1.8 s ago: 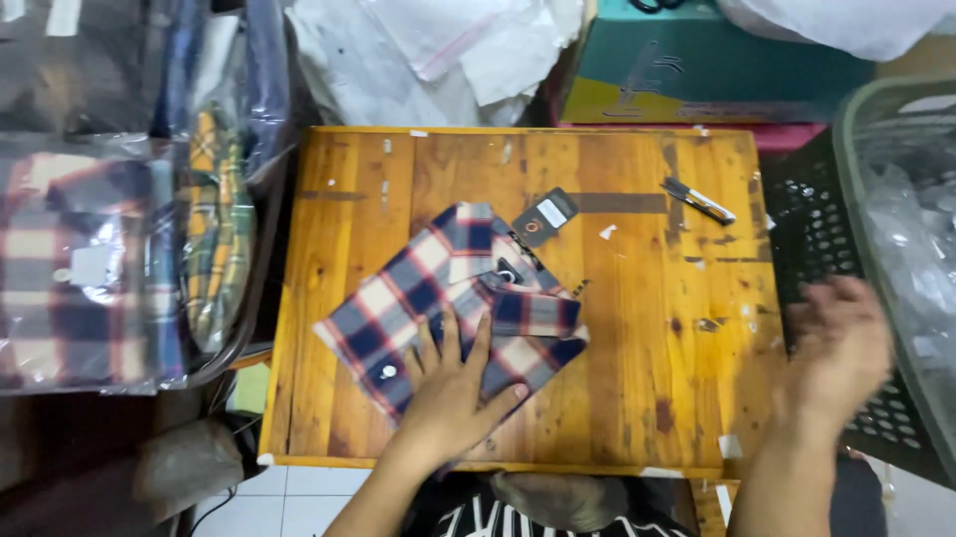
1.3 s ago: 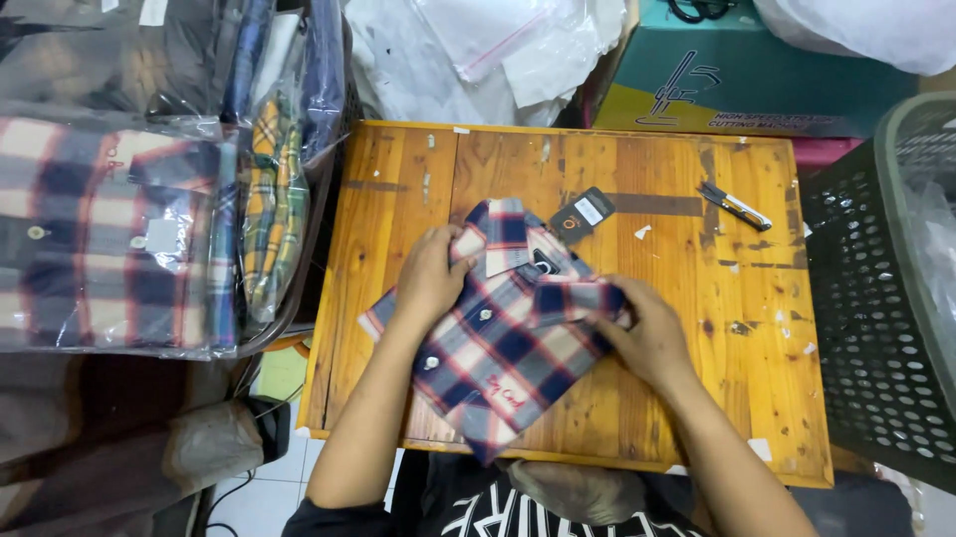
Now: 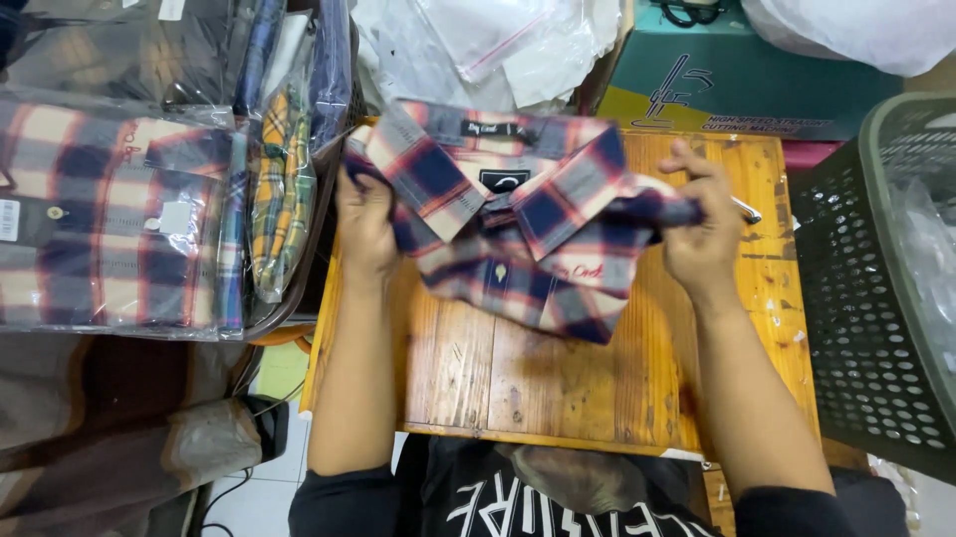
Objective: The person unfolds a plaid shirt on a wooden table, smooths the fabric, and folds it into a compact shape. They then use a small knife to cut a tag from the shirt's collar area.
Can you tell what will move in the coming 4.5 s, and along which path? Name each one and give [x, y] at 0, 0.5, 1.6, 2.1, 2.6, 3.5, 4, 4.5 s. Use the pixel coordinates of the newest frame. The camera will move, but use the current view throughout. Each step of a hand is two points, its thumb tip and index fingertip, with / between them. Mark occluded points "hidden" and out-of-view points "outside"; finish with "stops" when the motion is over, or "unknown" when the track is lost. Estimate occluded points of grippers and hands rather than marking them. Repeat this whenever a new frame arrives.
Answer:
navy, cream and red plaid shirt: [515, 224] [519, 357] [516, 353] [528, 348] [521, 306] [517, 255] [514, 275] [514, 276]
left hand: [364, 173]/[373, 146] [366, 393]/[343, 417] [339, 287]/[316, 272] [478, 327]/[438, 267] [440, 316]/[402, 265] [497, 288]/[505, 243] [475, 336]/[460, 279] [470, 331]/[457, 281]
right hand: [649, 199]/[666, 211] [650, 473]/[644, 433] [704, 382]/[704, 348] [600, 268]/[603, 265] [633, 198]/[653, 161] [600, 325]/[604, 274] [593, 362]/[599, 298] [604, 342]/[596, 300]

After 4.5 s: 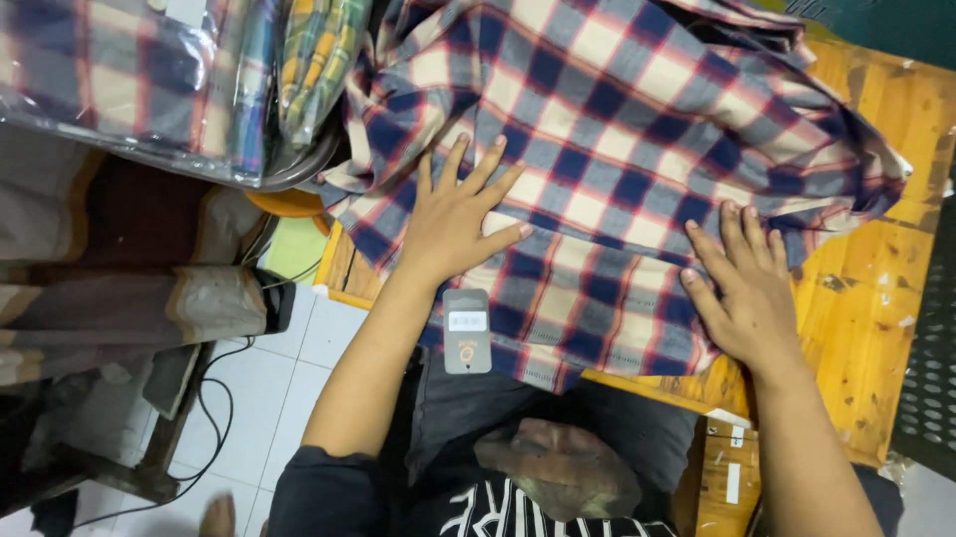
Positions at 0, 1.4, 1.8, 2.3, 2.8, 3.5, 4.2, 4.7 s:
navy, cream and red plaid shirt: [597, 172] [596, 164] [593, 166] [590, 169] [592, 164] [597, 163] [590, 159] [595, 197]
left hand: [528, 229]/[524, 165] [459, 275]/[420, 252] [513, 330]/[524, 308] [506, 322]/[513, 297] [524, 340]/[525, 317] [549, 337]/[551, 319] [500, 326]/[494, 303] [507, 437]/[530, 406]
right hand: [688, 276]/[691, 224] [704, 275]/[726, 240] [699, 274]/[718, 238] [690, 279]/[726, 239] [535, 328]/[543, 315] [569, 328]/[571, 323] [641, 288]/[667, 277] [732, 308]/[815, 307]

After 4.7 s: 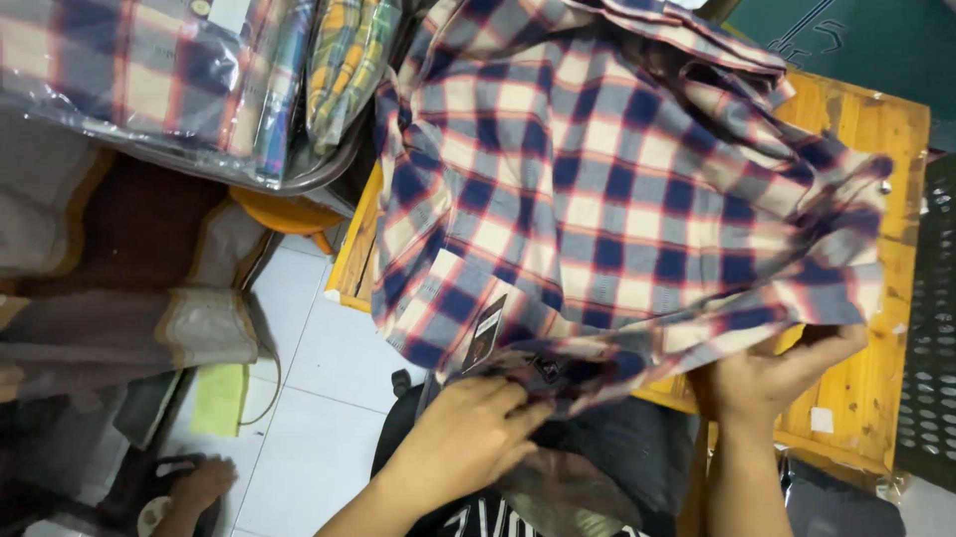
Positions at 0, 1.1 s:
navy, cream and red plaid shirt: [612, 201] [593, 247]
left hand: [528, 442]/[551, 408] [458, 406]/[437, 365]
right hand: [747, 308]/[827, 302] [492, 431]/[493, 411]

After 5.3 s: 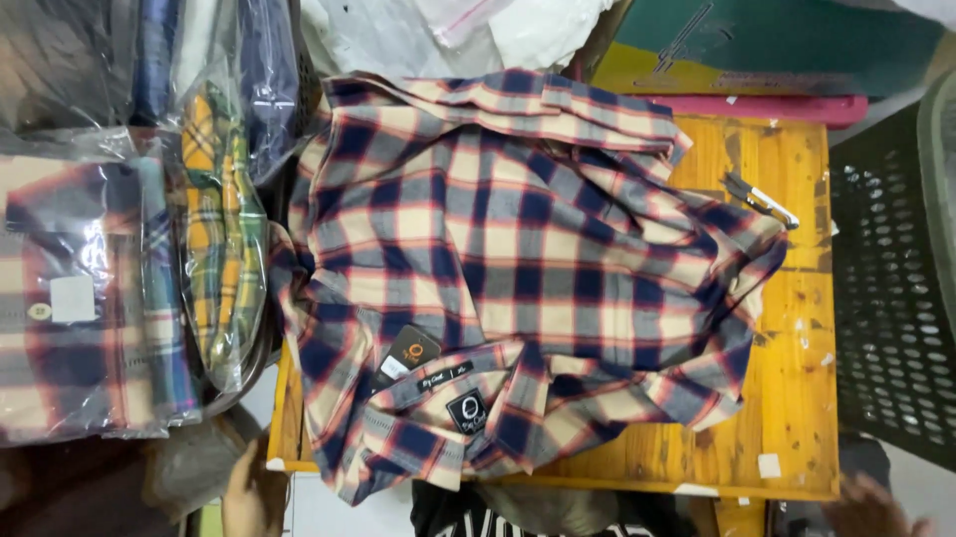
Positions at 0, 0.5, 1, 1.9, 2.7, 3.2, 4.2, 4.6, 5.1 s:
navy, cream and red plaid shirt: [523, 276] [523, 276] [523, 276] [447, 338] [445, 320] [454, 311] [466, 301] [464, 305] [450, 312]
left hand: [256, 443]/[286, 422] [274, 422]/[296, 403] [377, 449]/[347, 391] [378, 471]/[393, 409] [477, 240]/[454, 228] [470, 238]/[468, 219] [467, 231]/[466, 215] [467, 234]/[466, 216] [358, 438]/[351, 376]
right hand: [941, 494]/[893, 470] [851, 429]/[832, 452] [783, 392]/[806, 382] [585, 337]/[611, 321] [532, 335]/[535, 291] [519, 266]/[520, 245] [668, 181]/[667, 173] [680, 183]/[680, 175] [500, 522]/[440, 433]

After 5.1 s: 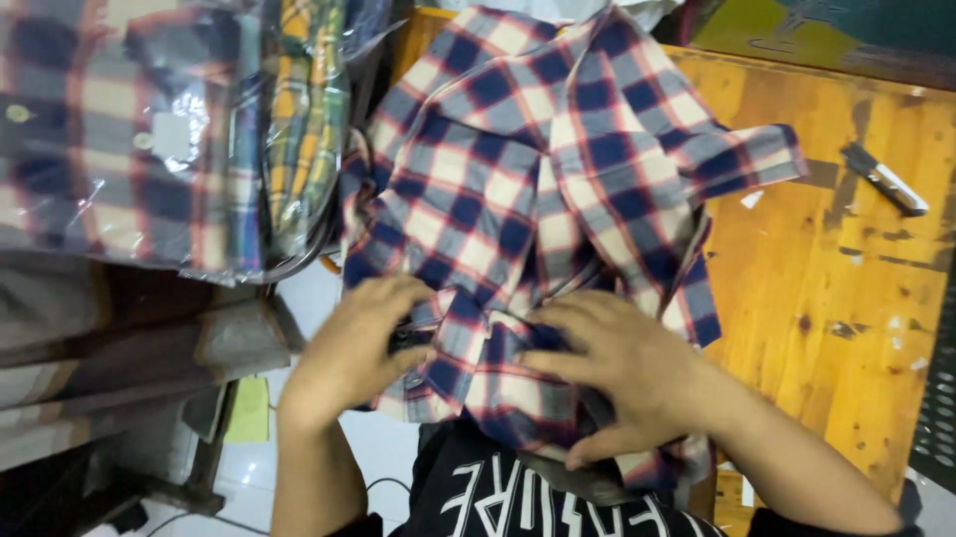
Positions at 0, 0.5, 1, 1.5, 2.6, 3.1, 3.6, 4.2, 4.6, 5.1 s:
navy, cream and red plaid shirt: [530, 246] [550, 227] [558, 277] [546, 268] [617, 241] [615, 251] [578, 248] [594, 250] [586, 253] [568, 262]
left hand: [435, 350]/[433, 290] [433, 257]/[433, 243] [402, 474]/[472, 388] [526, 419]/[549, 313] [579, 409]/[596, 358] [429, 394]/[454, 377] [423, 382]/[416, 349] [404, 346]/[393, 328] [404, 332]/[401, 317] [581, 387]/[586, 375]
right hand: [573, 448]/[525, 355] [714, 277]/[701, 274] outside/[600, 510] [661, 318]/[671, 286] [866, 488]/[949, 456] [852, 401]/[874, 406] [782, 157]/[810, 149] outside [889, 407]/[938, 382] [892, 401]/[949, 387]

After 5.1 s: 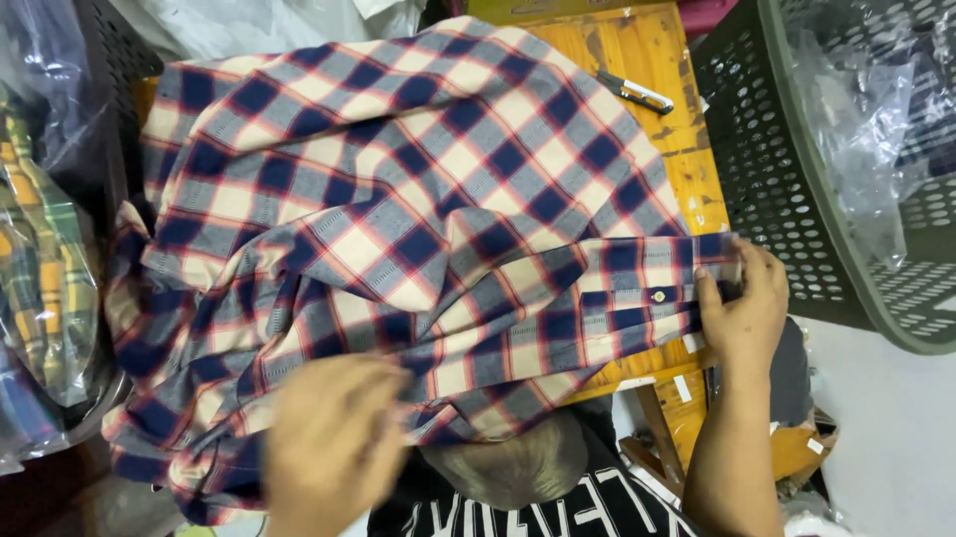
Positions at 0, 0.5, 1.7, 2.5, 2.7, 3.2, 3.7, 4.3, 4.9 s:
navy, cream and red plaid shirt: [411, 268] [418, 272] [398, 253] [405, 246] [400, 241] [397, 232] stops
left hand: [401, 397]/[402, 383] [532, 391]/[535, 372] [462, 263]/[456, 229] [439, 243]/[450, 214] [424, 228]/[440, 208] [440, 247]/[424, 201] [443, 267]/[416, 182] [464, 276]/[432, 190] [449, 267]/[419, 192]
right hand: [705, 271]/[737, 241] [723, 275]/[727, 262] [517, 206]/[513, 200] [510, 227]/[494, 212] [515, 228]/[499, 204] [492, 290]/[499, 168] [541, 263]/[516, 164] [538, 259]/[510, 171] [538, 253]/[512, 163]

